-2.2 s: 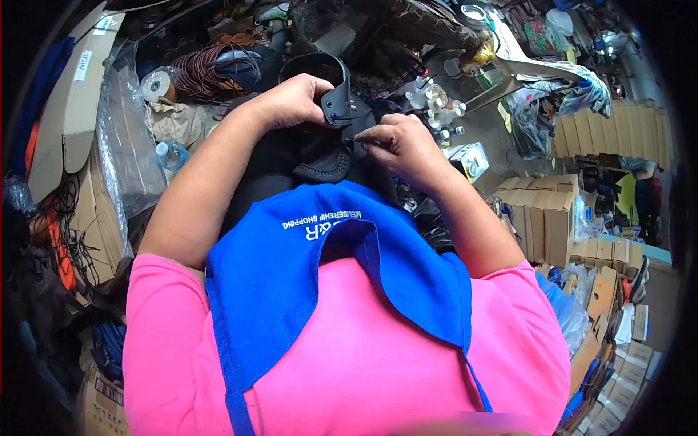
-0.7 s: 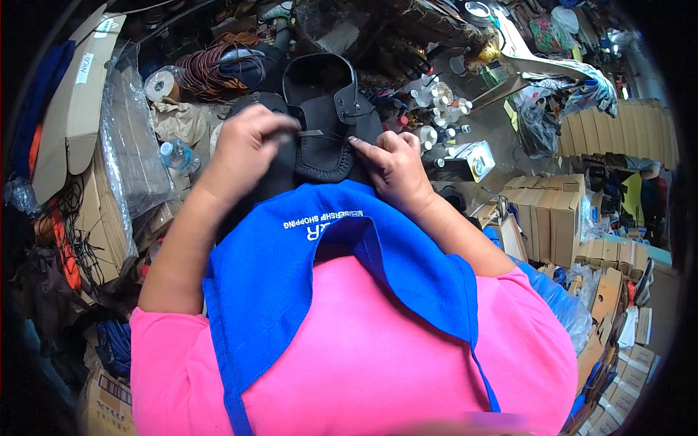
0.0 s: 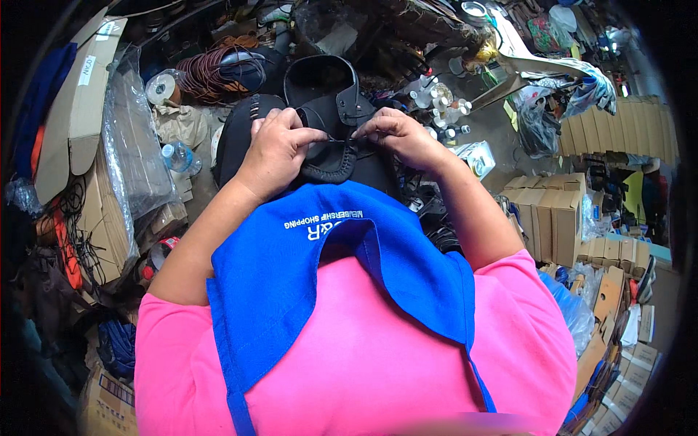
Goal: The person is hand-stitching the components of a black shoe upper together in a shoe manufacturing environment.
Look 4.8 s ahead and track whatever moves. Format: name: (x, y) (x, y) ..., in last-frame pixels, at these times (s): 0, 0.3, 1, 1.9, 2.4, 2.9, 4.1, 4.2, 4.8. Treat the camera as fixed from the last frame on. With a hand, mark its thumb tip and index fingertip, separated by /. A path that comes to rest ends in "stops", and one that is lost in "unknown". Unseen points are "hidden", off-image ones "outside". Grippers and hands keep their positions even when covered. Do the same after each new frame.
sewing needle with black thread: (351, 138) (351, 138) (348, 139) hidden hidden hidden (249, 119) (253, 119) hidden
sewing needle with black thread: (334, 141) (333, 140) (339, 141) (358, 133) (368, 130) (368, 129) (405, 95) (392, 89) (362, 120)
left hand: (305, 146)/(320, 140) (304, 145)/(319, 140) (314, 151)/(328, 142) (335, 147)/(329, 140) (325, 140)/(324, 133) (321, 141)/(327, 138) (229, 119)/(232, 116) (242, 101)/(246, 107) (311, 126)/(310, 93)
right hand: (373, 139)/(358, 136) (372, 140)/(359, 137) (368, 149)/(356, 139) (352, 143)/(356, 140) (375, 153)/(378, 150) (387, 146)/(388, 144) (422, 87)/(412, 90) (419, 71)/(402, 76) (374, 124)/(365, 116)

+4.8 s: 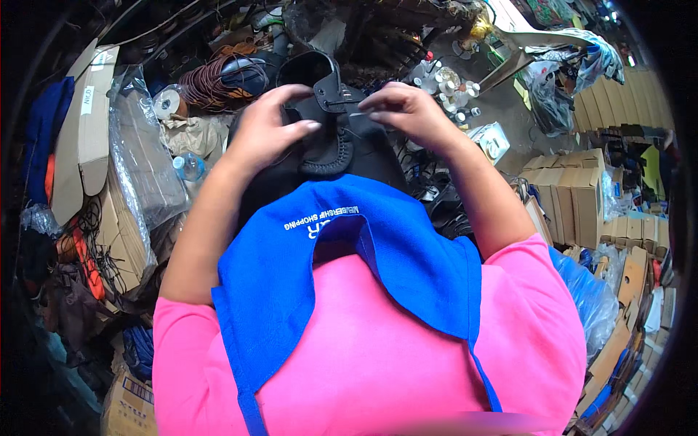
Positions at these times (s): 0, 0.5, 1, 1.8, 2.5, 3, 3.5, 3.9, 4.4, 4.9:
black leather shoe upper: (322, 116) (329, 116) (331, 116) (328, 116) (316, 117) (316, 117) (322, 114) (324, 113) (330, 115) (336, 118)
sewing needle with black thread: hidden hidden hidden hidden (381, 108) hidden hidden hidden (355, 124) (359, 119)
sewing needle with black thread: (361, 113) (352, 125) (350, 131) (279, 144) (215, 161) hidden hidden hidden hidden hidden
left hand: (310, 124)/(306, 92) (342, 127)/(344, 110) (334, 128)/(344, 114) (328, 124)/(336, 109) (226, 136)/(218, 130) (226, 129)/(219, 124) (323, 177)/(334, 148) (320, 171)/(337, 148) (327, 116)/(333, 81) (339, 115)/(344, 101)
right hand: (374, 115)/(364, 108) (370, 123)/(360, 118) (365, 136)/(360, 127) (366, 132)/(357, 128) (387, 105)/(379, 106) (382, 136)/(385, 143) (348, 124)/(367, 116) (384, 143)/(401, 137) (384, 128)/(368, 119) (383, 125)/(369, 117)

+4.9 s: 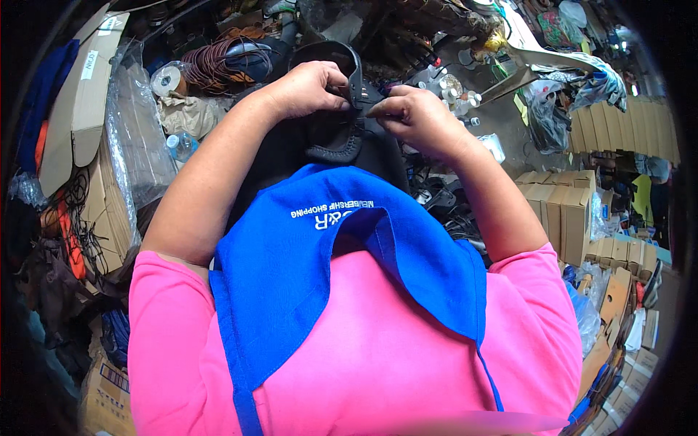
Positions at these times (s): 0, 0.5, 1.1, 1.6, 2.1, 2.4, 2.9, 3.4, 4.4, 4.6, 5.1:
black leather shoe upper: (340, 111) (341, 113) (342, 111) (339, 109) (328, 106) (329, 106) (330, 105) (331, 104) (334, 104) (334, 106) (330, 101)
sewing needle with black thread: hidden hidden hidden hidden (319, 121) (329, 114) (337, 117) (340, 117) hidden hidden (373, 114)
left hand: (344, 109)/(351, 95) (344, 110)/(351, 99) (344, 112)/(351, 99) (341, 117)/(351, 98) (286, 120)/(307, 109) (305, 124)/(314, 114) (316, 121)/(326, 114) (318, 120)/(329, 114) (337, 124)/(334, 110) (333, 124)/(332, 116) (327, 123)/(328, 116)
right hand: (388, 123)/(375, 113) (386, 126)/(373, 116) (382, 123)/(370, 114) (371, 119)/(365, 114) (370, 136)/(360, 121) (375, 128)/(363, 118) (375, 118)/(361, 116) (373, 120)/(359, 116) (356, 123)/(355, 116) (352, 125)/(357, 122) (382, 132)/(384, 122)

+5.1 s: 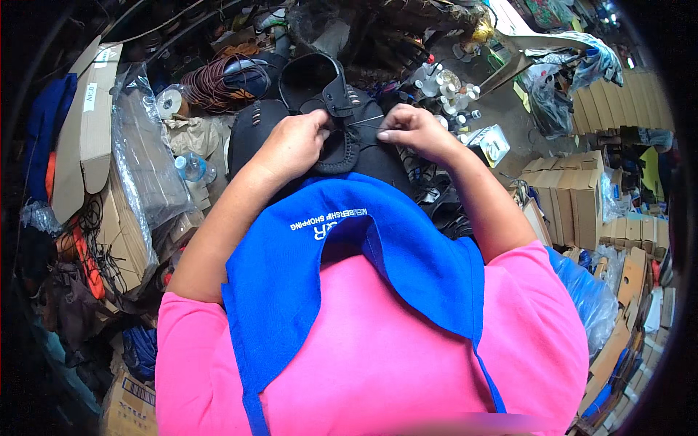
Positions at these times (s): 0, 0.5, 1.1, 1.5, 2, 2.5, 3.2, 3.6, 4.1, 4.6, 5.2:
sewing needle with black thread: hidden hidden hidden hidden hidden hidden (248, 129) (279, 122) (312, 116) (338, 113) hidden
sewing needle with black thread: (371, 119) (371, 117) (387, 142) (378, 96) (399, 88) (401, 84) (403, 77) (405, 95) (356, 121) (357, 125) hidden
left hand: (326, 133)/(326, 125) (326, 137)/(329, 127) (324, 135)/(325, 126) (322, 133)/(323, 124) (326, 132)/(324, 126) (309, 138)/(315, 132) (219, 106)/(236, 115) (264, 120)/(264, 113) (338, 118)/(337, 89) (339, 126)/(347, 111) (326, 124)/(333, 115)
right hand: (381, 135)/(382, 126) (369, 130)/(363, 110) (394, 137)/(385, 135) (384, 99)/(379, 98) (406, 90)/(401, 82) (378, 121)/(371, 119) (416, 62)/(407, 67) (420, 98)/(413, 91) (373, 120)/(365, 113) (369, 131)/(363, 124) (367, 127)/(361, 125)

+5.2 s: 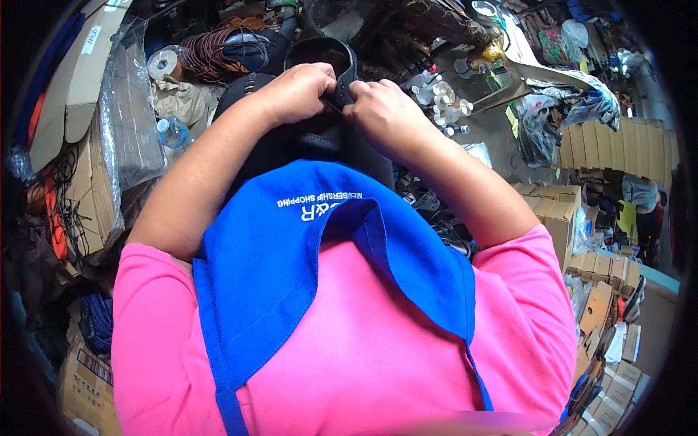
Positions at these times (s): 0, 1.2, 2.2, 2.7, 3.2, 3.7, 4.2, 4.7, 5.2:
sewing needle with black thread: hidden hidden hidden hidden hidden hidden (409, 130) (392, 147) (376, 130)
sewing needle with black thread: hidden (311, 129) hidden hidden hidden hidden hidden (300, 144) hidden
left hand: (320, 110)/(329, 103) (303, 132)/(300, 120) (291, 53)/(287, 77) (260, 64)/(265, 66) (321, 167)/(328, 136) (222, 79)/(238, 63) (254, 111)/(251, 99) (279, 134)/(280, 132) (314, 93)/(324, 62)
right hand: (362, 120)/(355, 117) (361, 124)/(370, 128) (359, 136)/(376, 143) (427, 112)/(411, 104) (358, 127)/(375, 126) (525, 92)/(516, 81) (417, 133)/(424, 132) (390, 142)/(405, 140) (395, 135)/(387, 121)

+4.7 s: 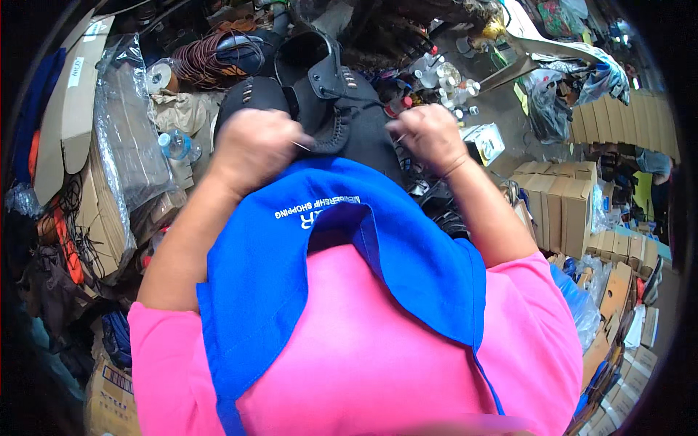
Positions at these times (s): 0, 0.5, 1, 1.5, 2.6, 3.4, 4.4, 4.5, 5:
black leather shoe upper: (316, 97) (321, 101) (327, 102) (330, 104) (334, 104) (331, 103) (332, 103) (332, 102) (324, 99)
sewing needle with black thread: (399, 138) (380, 123) (356, 105) (357, 105) (361, 104) (358, 105) (356, 105) (356, 104) (350, 101)
sewing needle with black thread: (302, 146) hidden hidden hidden hidden hidden hidden hidden (312, 61)
left hand: (280, 138)/(281, 136) (310, 92)/(317, 59) (332, 95)/(337, 66) (335, 93)/(340, 80) (338, 100)/(350, 88) (337, 97)/(347, 90) (337, 99)/(346, 87) (336, 99)/(345, 86) (280, 75)/(305, 61)
right hand: (396, 134)/(412, 131) (401, 127)/(391, 112) (377, 110)/(366, 98) (375, 110)/(369, 100) (375, 115)/(369, 103) (374, 116)/(369, 107) (369, 108)/(363, 102) (367, 108)/(361, 102) (365, 118)/(357, 105)

